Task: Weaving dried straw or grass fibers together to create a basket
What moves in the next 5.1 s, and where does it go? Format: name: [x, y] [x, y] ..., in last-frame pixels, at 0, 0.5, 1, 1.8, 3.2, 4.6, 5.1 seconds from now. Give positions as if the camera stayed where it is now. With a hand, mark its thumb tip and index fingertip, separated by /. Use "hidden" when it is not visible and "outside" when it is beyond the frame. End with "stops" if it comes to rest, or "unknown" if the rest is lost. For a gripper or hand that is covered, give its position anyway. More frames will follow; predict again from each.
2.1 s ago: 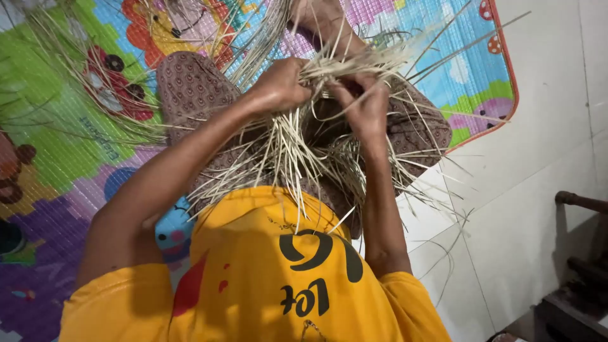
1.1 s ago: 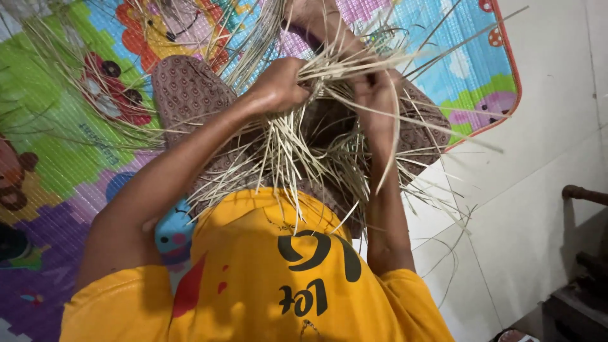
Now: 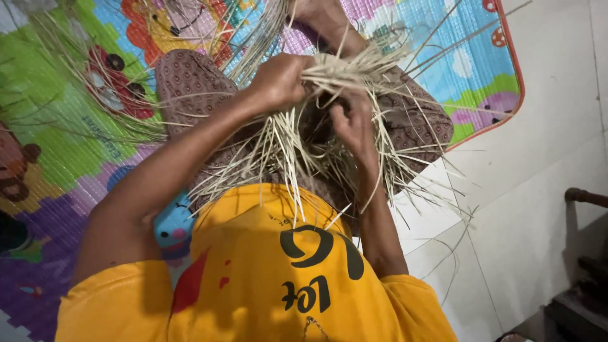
partly woven straw basket: [334, 106] [325, 107] [324, 111] [327, 106] [325, 110] [319, 107] [316, 106]
left hand: [307, 82]/[313, 80] outside/[280, 12] [286, 88]/[277, 79] [300, 88]/[294, 85] [270, 86]/[265, 93] [263, 86]/[258, 92] [262, 84]/[260, 88]
right hand: [334, 109]/[327, 84] [289, 171]/[274, 174] [325, 142]/[313, 138] [322, 95]/[321, 84] [305, 157]/[299, 144] [306, 142]/[300, 131] [297, 118]/[292, 104]

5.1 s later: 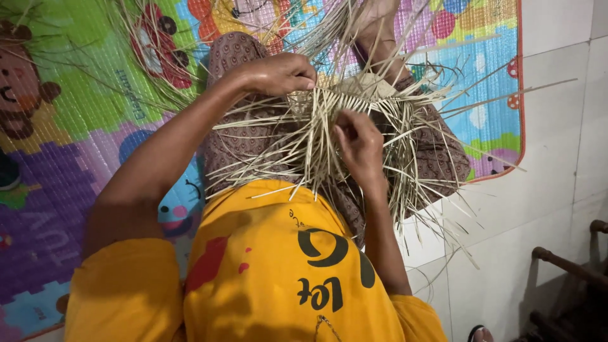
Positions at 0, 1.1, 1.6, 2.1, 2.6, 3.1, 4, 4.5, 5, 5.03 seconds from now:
left hand: [312, 86]/[307, 89] [310, 92]/[307, 95] [310, 90]/[305, 93] [308, 89]/[307, 88] [306, 89]/[307, 98] [307, 96]/[311, 91] [308, 95]/[307, 90] [306, 95]/[305, 94] [312, 98]/[305, 97] [312, 98]/[305, 97]
right hand: [337, 126]/[337, 112] [316, 96]/[321, 93] [315, 93]/[321, 89] [315, 96]/[318, 91] [311, 98]/[315, 92] [311, 96]/[315, 93] [310, 89]/[318, 87] [314, 92]/[319, 93] stops

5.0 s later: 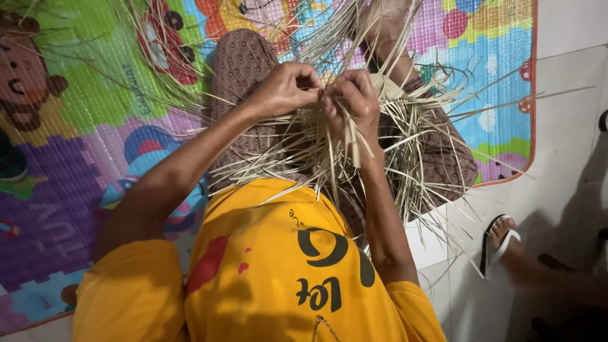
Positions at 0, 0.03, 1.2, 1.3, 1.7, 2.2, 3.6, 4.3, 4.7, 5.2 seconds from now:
right hand: [323, 90]/[328, 91] [324, 89]/[329, 92] [315, 92]/[323, 84] [320, 88]/[325, 86] [337, 83]/[330, 80] [325, 87]/[329, 89] [320, 89]/[325, 90] [329, 86]/[330, 88] [323, 101]/[326, 101] [321, 101]/[318, 102]

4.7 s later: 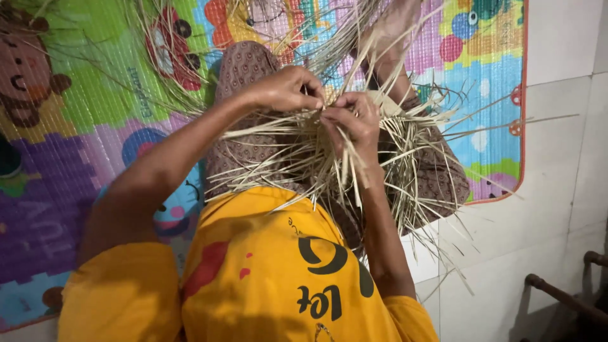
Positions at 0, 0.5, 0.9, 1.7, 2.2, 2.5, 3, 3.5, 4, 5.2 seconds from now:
left hand: [318, 107]/[315, 109] [318, 107]/[316, 108] [324, 99]/[316, 102] [310, 103]/[314, 106] [315, 101]/[313, 101] [317, 109]/[323, 101] [317, 97]/[314, 99] [315, 106]/[316, 105] [323, 106]/[318, 109] [327, 106]/[327, 110]
right hand: [323, 115]/[326, 116] [322, 115]/[318, 116] [322, 114]/[320, 108] [325, 108]/[322, 101] [324, 108]/[329, 101] [331, 86]/[334, 87] [335, 108]/[335, 111] [332, 108]/[339, 104] [326, 122]/[330, 121] [331, 107]/[331, 110]

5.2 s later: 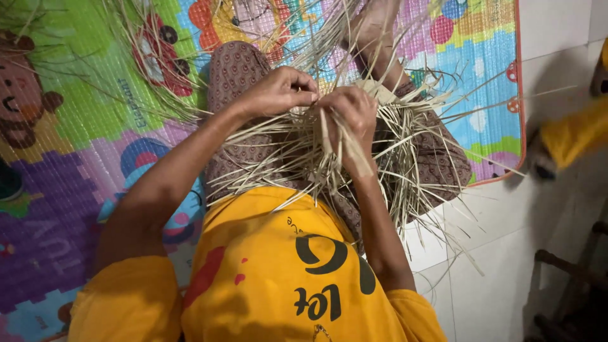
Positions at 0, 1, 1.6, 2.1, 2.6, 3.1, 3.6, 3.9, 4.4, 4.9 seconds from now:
left hand: [314, 97]/[315, 101] [320, 104]/[316, 94] [318, 97]/[313, 96] [329, 98]/[324, 102] [319, 101]/[308, 112] [319, 101]/[311, 106] [314, 103]/[323, 89] [324, 96]/[327, 86] [319, 87]/[313, 92] [320, 92]/[322, 85]
right hand: [318, 98]/[317, 101] [323, 93]/[330, 86] [328, 117]/[328, 109] [334, 111]/[341, 106] [339, 116]/[351, 106] [320, 112]/[323, 112] [316, 92]/[328, 84] [324, 92]/[331, 85] [323, 103]/[324, 95] [324, 85]/[327, 84]

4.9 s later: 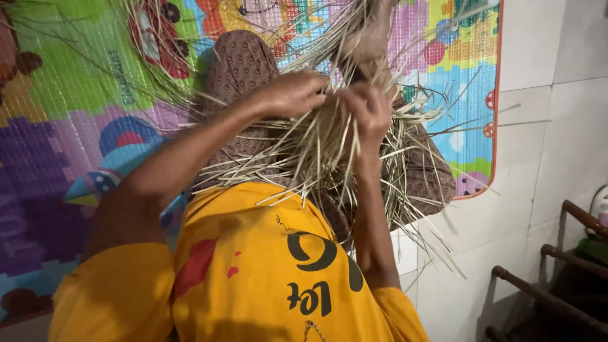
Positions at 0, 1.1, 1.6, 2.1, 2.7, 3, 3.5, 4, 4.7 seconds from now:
left hand: [324, 99]/[326, 92] [331, 94]/[319, 96] [327, 99]/[314, 95] [331, 98]/[308, 90] [323, 103]/[319, 101] [329, 101]/[334, 89] [332, 104]/[313, 104] [341, 107]/[331, 98] [335, 106]/[318, 104]
right hand: [333, 92]/[335, 92] [334, 112]/[333, 112] [333, 112]/[335, 105] [333, 110]/[335, 113] [334, 100]/[336, 99] [338, 102]/[347, 92] [341, 108]/[340, 107] [347, 106]/[351, 103] [343, 115]/[345, 117]

